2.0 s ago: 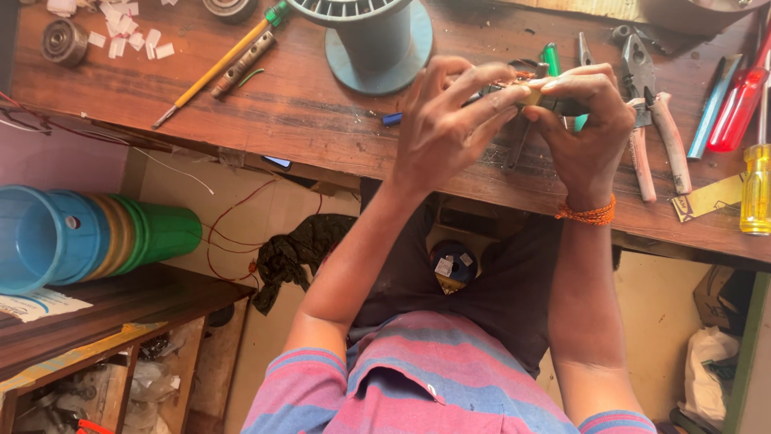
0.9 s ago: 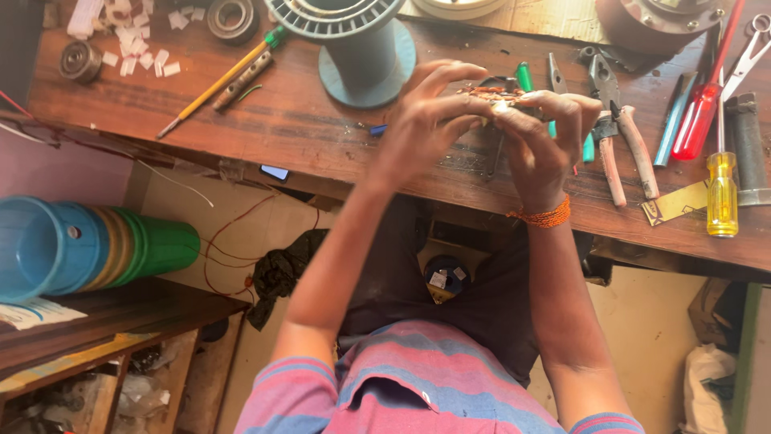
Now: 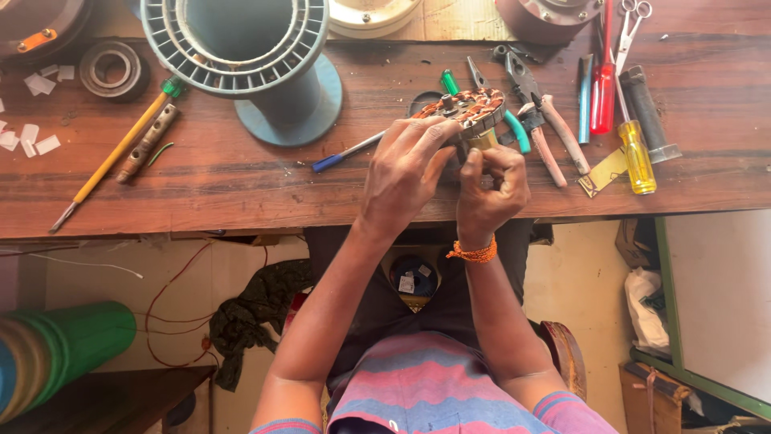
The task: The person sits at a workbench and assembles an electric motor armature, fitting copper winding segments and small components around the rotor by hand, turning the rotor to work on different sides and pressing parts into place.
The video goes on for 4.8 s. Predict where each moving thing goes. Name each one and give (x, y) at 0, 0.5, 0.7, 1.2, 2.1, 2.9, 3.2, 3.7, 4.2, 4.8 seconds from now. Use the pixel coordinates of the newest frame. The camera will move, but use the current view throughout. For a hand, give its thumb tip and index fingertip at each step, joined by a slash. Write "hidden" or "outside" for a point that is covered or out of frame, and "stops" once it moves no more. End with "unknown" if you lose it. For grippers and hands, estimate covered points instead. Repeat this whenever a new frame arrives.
left hand: (449, 155)/(455, 121) (449, 156)/(454, 127) (451, 157)/(453, 125) (465, 136)/(457, 111) (451, 151)/(452, 130) (454, 155)/(457, 134) (457, 156)/(459, 126) (455, 143)/(460, 127) (451, 140)/(452, 126) (458, 145)/(456, 115)
right hand: (472, 149)/(483, 154) (462, 146)/(472, 153) (462, 146)/(473, 150) (457, 144)/(469, 147) (455, 150)/(460, 147) (455, 146)/(474, 151) (457, 146)/(472, 156) (492, 153)/(505, 156) (526, 157)/(541, 160) (483, 138)/(487, 104)

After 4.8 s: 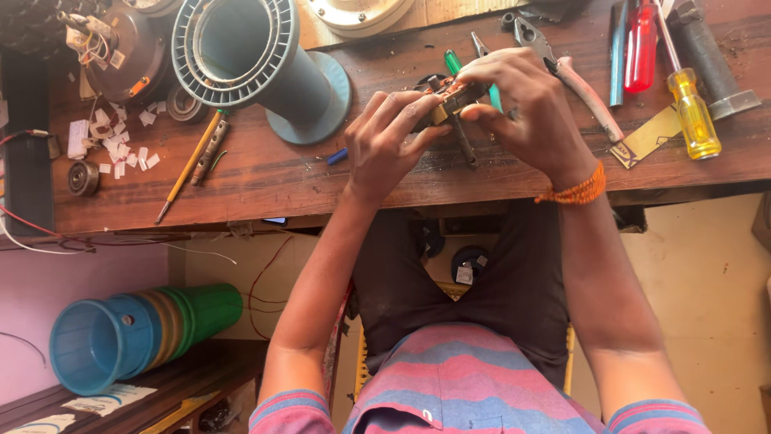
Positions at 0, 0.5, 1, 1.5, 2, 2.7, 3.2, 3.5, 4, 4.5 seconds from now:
copper-wound motor armature with shaft: (448, 99) (438, 100) (436, 99) (435, 97) (440, 95) (436, 93) (433, 92) (436, 89) (427, 92) (445, 94)
left hand: (447, 123)/(435, 94) (418, 113)/(419, 86) (430, 109)/(425, 90) (431, 122)/(423, 85) (416, 125)/(396, 75) (424, 155)/(437, 128) (450, 123)/(440, 121) (441, 115)/(439, 120) (444, 124)/(421, 105) (449, 110)/(433, 61)
right hand: (461, 112)/(470, 77) (443, 110)/(448, 80) (443, 110)/(450, 80) (445, 108)/(455, 80) (496, 107)/(494, 103) (465, 140)/(464, 137) (461, 121)/(462, 114) (436, 60)/(440, 58) (452, 49)/(455, 46) (465, 104)/(472, 98)

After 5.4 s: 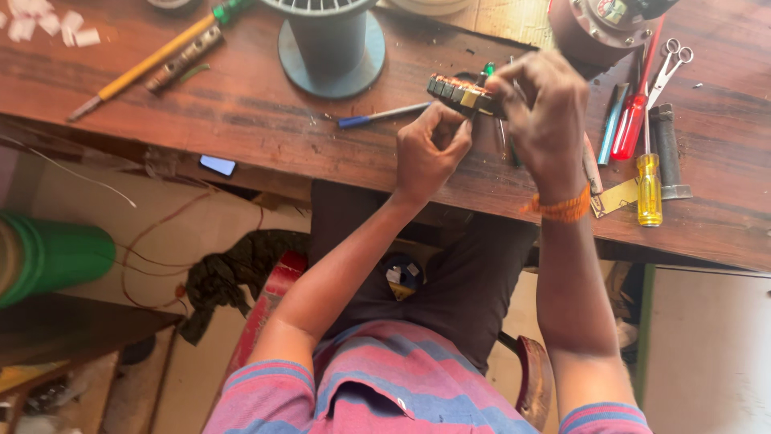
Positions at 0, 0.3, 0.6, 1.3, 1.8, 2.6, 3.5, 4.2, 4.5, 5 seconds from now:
copper-wound motor armature with shaft: (467, 98) (475, 96) (485, 104) (484, 102) (482, 101) (484, 102) (482, 94) stops
left hand: (468, 124)/(460, 129) (471, 118)/(466, 119) (486, 123)/(474, 90) (471, 96)/(470, 83) (474, 101)/(466, 85) (473, 105)/(472, 85) (457, 108)/(462, 78) (453, 115)/(450, 65) (375, 124)/(369, 113) (456, 127)/(481, 73)
right hand: (492, 83)/(500, 79) (491, 63)/(494, 64) (507, 73)/(512, 72) (518, 83)/(527, 86) (485, 124)/(491, 123) (486, 124)/(491, 124) (484, 123)/(486, 122) (590, 167)/(580, 173) (585, 185)/(575, 189) (521, 95)/(525, 90)

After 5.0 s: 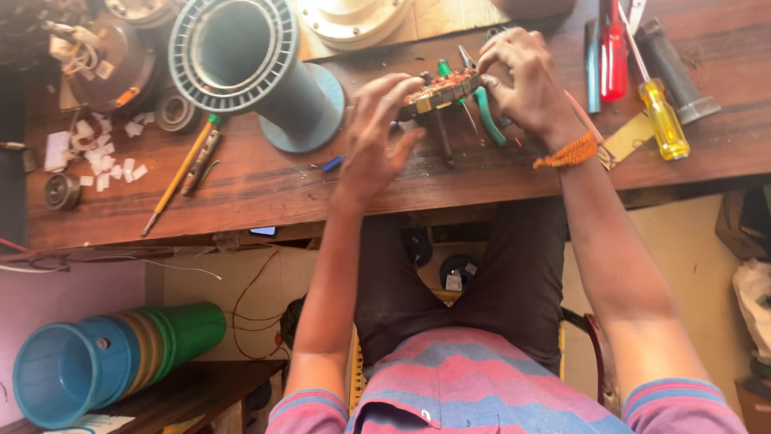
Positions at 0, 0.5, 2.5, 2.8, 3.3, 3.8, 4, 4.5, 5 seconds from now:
small green screwdriver: (445, 70) (445, 70) (445, 70) (445, 70) (445, 70) (576, 128) (479, 158) (448, 157) (449, 154)
left hand: (422, 133)/(417, 80) (356, 146)/(352, 130) (412, 126)/(425, 96) (400, 136)/(414, 107) (412, 143)/(416, 105) (414, 128)/(411, 109) stops
right hand: (487, 73)/(488, 68) (523, 159)/(516, 152) (641, 50)/(659, 57) (589, 54)/(583, 66) (462, 89)/(445, 80) (569, 150)/(558, 109) (463, 173)/(466, 144) (440, 166)/(437, 145) (446, 162)/(439, 143)

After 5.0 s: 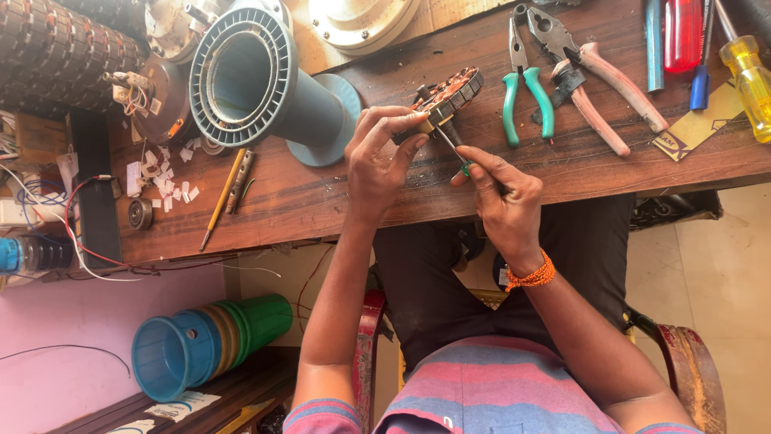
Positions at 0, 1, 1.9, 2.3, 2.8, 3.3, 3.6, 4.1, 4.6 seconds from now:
copper-wound motor armature with shaft: (446, 100) (449, 98) (446, 96) (444, 96) (443, 107) (435, 111) (439, 109) (443, 105) (425, 114)
small green screwdriver: (465, 164) (468, 164) (503, 198) (517, 210) (587, 167) (470, 71) (416, 72) stops
left hand: (429, 137)/(422, 114) (431, 133)/(427, 111) (444, 134)/(419, 84) (438, 129)/(424, 98) (418, 140)/(413, 111) (425, 139)/(413, 112) (426, 134)/(416, 109) (432, 134)/(426, 102) (420, 157)/(456, 94)
right hand: (471, 167)/(462, 146) (454, 158)/(450, 129) (497, 196)/(490, 175) (510, 209)/(505, 190) (587, 154)/(582, 143) (529, 77)/(518, 64) (487, 131)/(480, 117) (493, 128)/(498, 116) (490, 52)/(510, 55)

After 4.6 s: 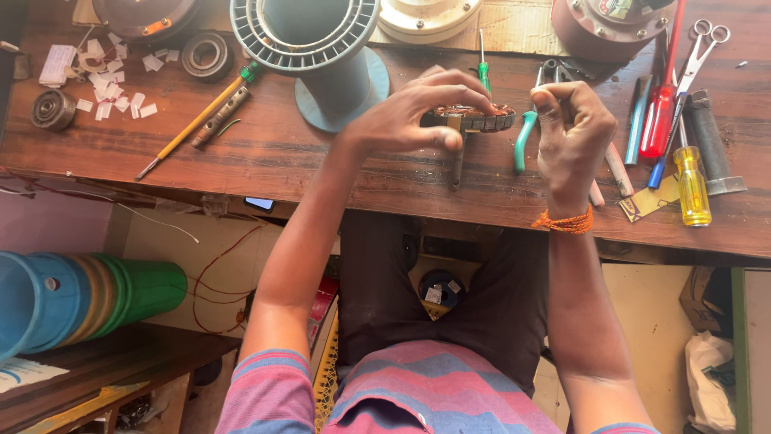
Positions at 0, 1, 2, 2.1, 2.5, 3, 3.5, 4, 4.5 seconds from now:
left hand: (459, 153)/(492, 112) (450, 135)/(452, 89) (471, 149)/(473, 140) (470, 148)/(475, 140) (462, 142)/(466, 136) (480, 147)/(452, 75) (460, 140)/(450, 64) (458, 133)/(458, 118) (457, 132)/(458, 117)
right hand: (531, 89)/(539, 98) (471, 166)/(475, 167) (468, 112)/(472, 107) (473, 100)/(473, 97) (466, 76)/(467, 74) (510, 84)/(516, 80) (493, 142)/(501, 135) (502, 135)/(512, 132) (489, 149)/(495, 145)

